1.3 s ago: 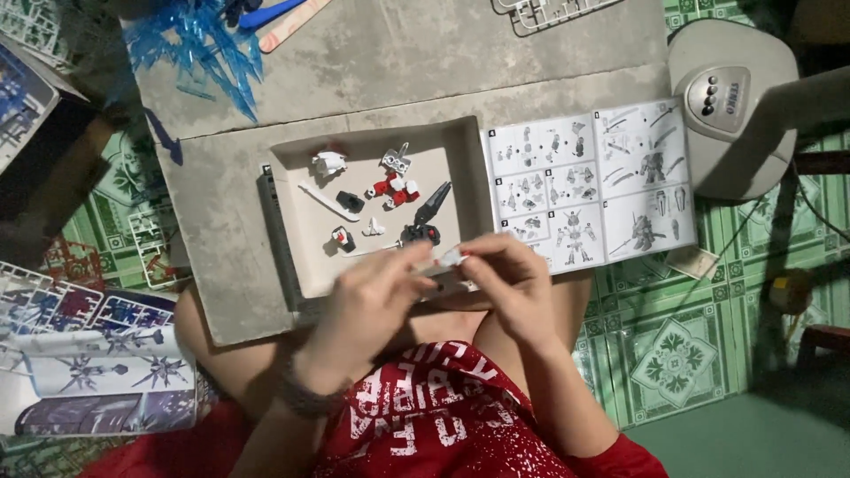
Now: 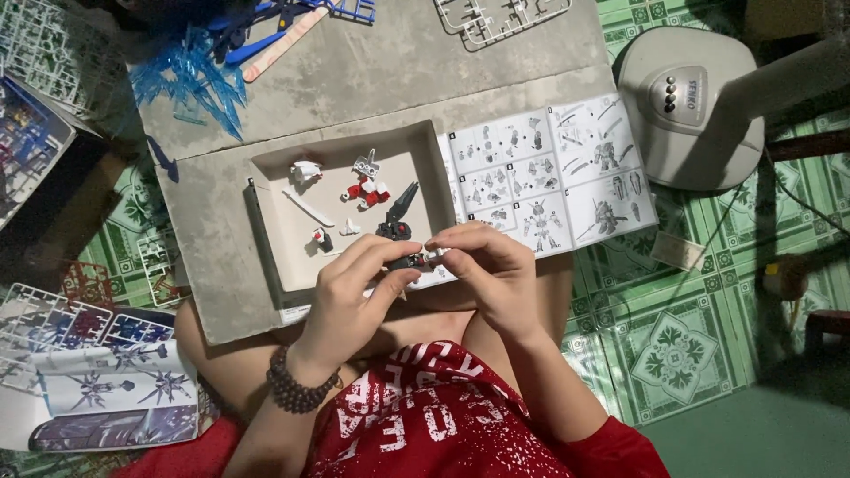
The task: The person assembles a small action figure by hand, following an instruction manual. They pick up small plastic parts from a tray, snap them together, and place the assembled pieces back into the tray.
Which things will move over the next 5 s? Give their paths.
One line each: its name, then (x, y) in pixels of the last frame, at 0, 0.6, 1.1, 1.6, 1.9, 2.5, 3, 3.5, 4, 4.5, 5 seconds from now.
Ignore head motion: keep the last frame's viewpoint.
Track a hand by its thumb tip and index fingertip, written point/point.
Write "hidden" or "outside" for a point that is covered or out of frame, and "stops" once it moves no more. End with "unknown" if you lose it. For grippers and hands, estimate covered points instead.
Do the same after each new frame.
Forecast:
small black, white and red figure limb: (410, 262) (409, 265) (411, 261) (405, 251) (385, 235) (366, 239) (384, 235) (374, 231) (340, 226) (323, 222) (272, 214)
small white armor piece: (433, 252) (426, 273) (436, 267) (446, 262) (452, 259) hidden hidden hidden hidden hidden hidden
left hand: (417, 268)/(422, 245) (408, 266)/(416, 248) (409, 261)/(418, 245) (402, 255)/(407, 236) (391, 246)/(389, 229) (370, 254)/(362, 232) (384, 255)/(379, 232) (379, 249)/(372, 227) (337, 239)/(343, 230) (321, 234)/(324, 224) (272, 226)/(276, 218)
right hand: (439, 256)/(437, 245) (433, 264)/(417, 260) (440, 266)/(414, 262) (412, 255)/(408, 243) (498, 221)/(486, 183) (713, 234)/(736, 211) (685, 308)/(696, 290) (657, 291)/(653, 282) (638, 271)/(624, 262) (606, 268)/(587, 266) (543, 295)/(567, 267)

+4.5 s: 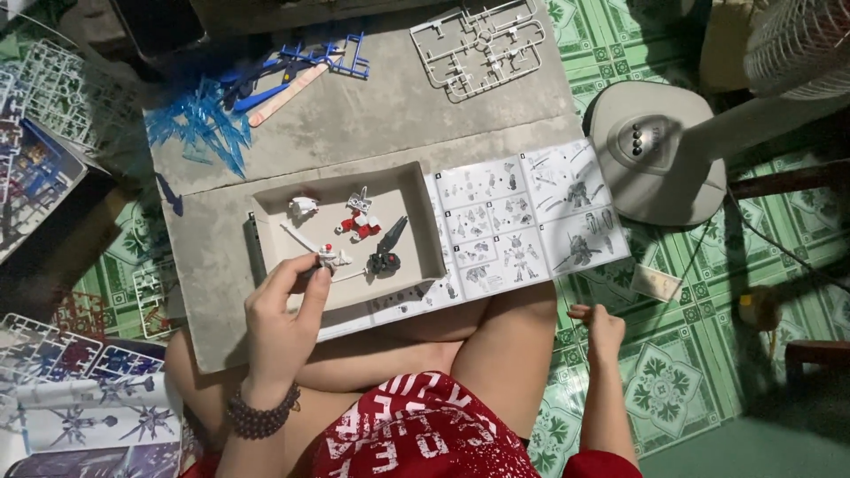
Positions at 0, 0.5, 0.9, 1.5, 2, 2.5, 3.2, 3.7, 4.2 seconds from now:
small black, white and red figure limb: (324, 258) (278, 250) (326, 257) hidden hidden (492, 310) (486, 285) (464, 275) (458, 264)
red and white figure torso: (357, 226) (357, 226) (357, 226) (357, 226) (357, 226) (357, 226) (357, 226) (374, 235) hidden
left hand: (322, 268)/(325, 259) (277, 261)/(281, 254) (334, 264)/(330, 250) (337, 282)/(340, 263) (336, 274)/(337, 251) (337, 270)/(328, 255) (338, 238)/(336, 220) (385, 274)/(374, 249) (365, 240)/(367, 233)
right hand: (593, 306)/(575, 304) (533, 332)/(556, 305) (509, 329)/(500, 314) (532, 302)/(511, 303) (577, 294)/(564, 295) (491, 322)/(486, 309) (478, 297)/(485, 280) (462, 286)/(465, 270) (463, 284)/(460, 258)

